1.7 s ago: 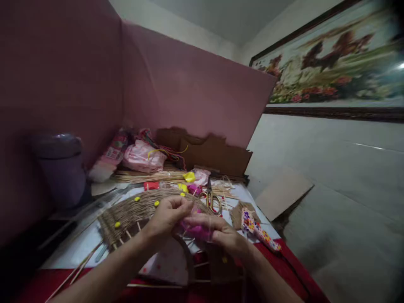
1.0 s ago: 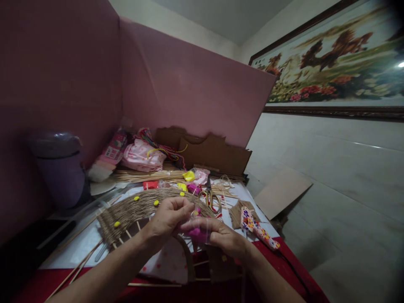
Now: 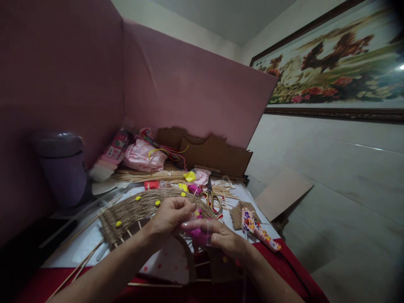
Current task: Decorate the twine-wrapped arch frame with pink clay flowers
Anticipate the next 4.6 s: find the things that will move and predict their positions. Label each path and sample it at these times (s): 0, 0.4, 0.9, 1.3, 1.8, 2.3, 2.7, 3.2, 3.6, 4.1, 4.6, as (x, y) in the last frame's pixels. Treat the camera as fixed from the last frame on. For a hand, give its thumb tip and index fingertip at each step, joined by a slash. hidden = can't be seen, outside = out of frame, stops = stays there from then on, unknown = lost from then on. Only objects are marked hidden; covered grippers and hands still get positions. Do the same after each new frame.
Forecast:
small clear plastic bag: (199, 229) (198, 223) (204, 216) (204, 216) (206, 218) (206, 217) (207, 220) (205, 221) (201, 215) (207, 211) (207, 213)
lump of pink clay: (199, 235) (199, 227) (205, 219) (205, 221) (207, 223) (207, 221) (209, 222) (206, 223) (203, 219) (207, 213) (207, 216)
left hand: (200, 204)/(187, 215) (198, 201)/(184, 215) (195, 200)/(189, 208) (195, 210)/(194, 205) (195, 211)/(198, 204) (198, 212)/(199, 211) (198, 216)/(198, 217) (195, 219)/(196, 219) (194, 205)/(192, 203) (197, 202)/(192, 216) (196, 204)/(192, 217)
right hand: (199, 237)/(181, 230) (201, 231)/(188, 231) (208, 222)/(192, 211) (206, 224)/(193, 217) (213, 230)/(193, 217) (218, 231)/(192, 216) (221, 233)/(195, 221) (220, 236)/(193, 222) (212, 232)/(196, 219) (211, 223)/(197, 206) (211, 225)/(196, 210)

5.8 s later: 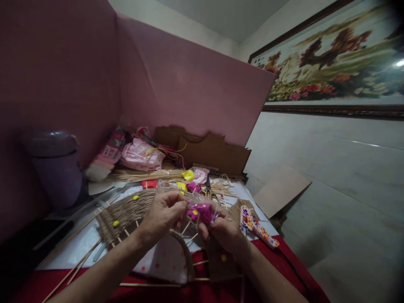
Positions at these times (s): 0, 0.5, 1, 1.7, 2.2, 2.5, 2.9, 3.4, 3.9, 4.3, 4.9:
left hand: (189, 204)/(184, 212) (192, 204)/(186, 215) (192, 207)/(188, 218) (189, 204)/(185, 215) (189, 203)/(185, 215) (190, 206)/(185, 216) (189, 205)/(185, 215) (182, 200)/(180, 210) (192, 198)/(186, 211) (188, 196)/(182, 211) (185, 194)/(180, 208)
right hand: (210, 222)/(195, 206) (208, 226)/(191, 209) (211, 225)/(195, 208) (212, 222)/(194, 207) (210, 224)/(192, 206) (207, 226)/(189, 209) (209, 226)/(191, 209) (206, 218)/(191, 205) stops

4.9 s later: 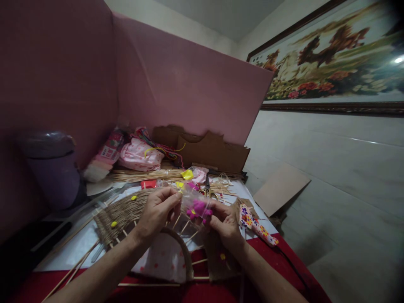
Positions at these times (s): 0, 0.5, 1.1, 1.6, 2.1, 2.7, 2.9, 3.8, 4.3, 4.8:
small clear plastic bag: (195, 205) (195, 202) (192, 198) (192, 202) (192, 202) (186, 193) (179, 187) (190, 155) (200, 169) (200, 169)
lump of pink clay: (199, 208) (200, 205) (200, 201) (194, 204) (198, 207) (213, 200) (220, 199) (223, 189) (230, 190) (236, 191)
left hand: (183, 193)/(178, 208) (183, 193)/(177, 207) (178, 190)/(174, 204) (192, 199)/(190, 207) (194, 202)/(191, 214) (186, 193)/(183, 200) (181, 190)/(178, 196) (197, 162)/(196, 161) (202, 175)/(199, 173) (170, 188)/(173, 181)
right hand: (203, 216)/(198, 211) (208, 215)/(202, 206) (214, 207)/(210, 202) (204, 212)/(195, 205) (205, 210)/(202, 212) (215, 201)/(215, 203) (221, 194)/(224, 200) (224, 186)/(222, 184) (232, 183)/(231, 199) (230, 186)/(227, 185)

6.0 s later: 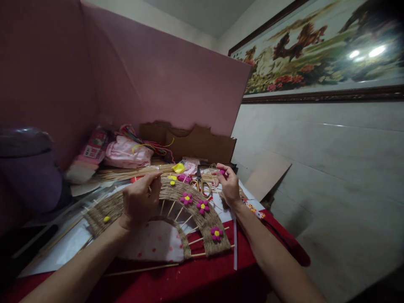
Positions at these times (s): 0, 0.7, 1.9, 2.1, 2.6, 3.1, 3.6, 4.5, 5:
lump of pink clay: (222, 173) hidden (187, 193) (180, 191) (177, 188) (179, 186) (179, 188) (174, 184) (171, 182)
left hand: (159, 180)/(163, 175) (166, 185)/(171, 181) (190, 196)/(191, 186) (185, 192)/(185, 187) (184, 190)/(183, 183) (183, 188)/(182, 181) (184, 190)/(181, 180) (180, 185)/(181, 190) (175, 182)/(175, 177)
right hand: (217, 169)/(219, 167) (229, 143)/(226, 163) (187, 197)/(184, 185) (187, 198)/(191, 187) (194, 186)/(186, 189) (194, 181)/(187, 186) (193, 181)/(185, 184) (196, 182)/(189, 186) (194, 180)/(196, 186)

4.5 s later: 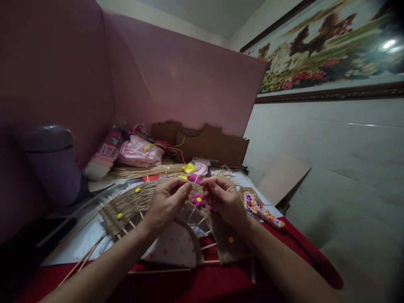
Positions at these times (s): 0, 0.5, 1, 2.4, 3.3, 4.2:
lump of pink clay: (186, 183) (183, 181) (189, 184) (188, 184) (185, 201) (178, 191)
left hand: (193, 184)/(194, 189) (188, 181)/(187, 176) (193, 189)/(194, 178) (183, 181)/(180, 178) (195, 187)/(190, 194) (186, 183)/(184, 184)
right hand: (210, 182)/(202, 186) (208, 179)/(210, 186) (203, 185)/(208, 191) (205, 186)/(206, 187) (198, 194)/(198, 194) (202, 190)/(197, 185)

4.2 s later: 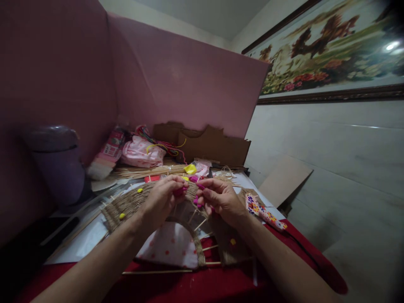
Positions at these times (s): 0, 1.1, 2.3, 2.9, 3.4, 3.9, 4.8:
lump of pink clay: (180, 191) (192, 188) (190, 194) (185, 188) (176, 181) (142, 178) hidden
left hand: (188, 183)/(186, 185) (193, 185)/(194, 184) (193, 185)/(191, 187) (190, 182)/(189, 183) (180, 173)/(178, 174) (147, 155)/(146, 158) (166, 173)/(170, 173)
right hand: (204, 191)/(199, 186) (199, 193)/(202, 186) (199, 191)/(199, 194) (206, 187)/(202, 181) (206, 186)/(205, 182) (206, 177)/(205, 174) (186, 179)/(186, 178)

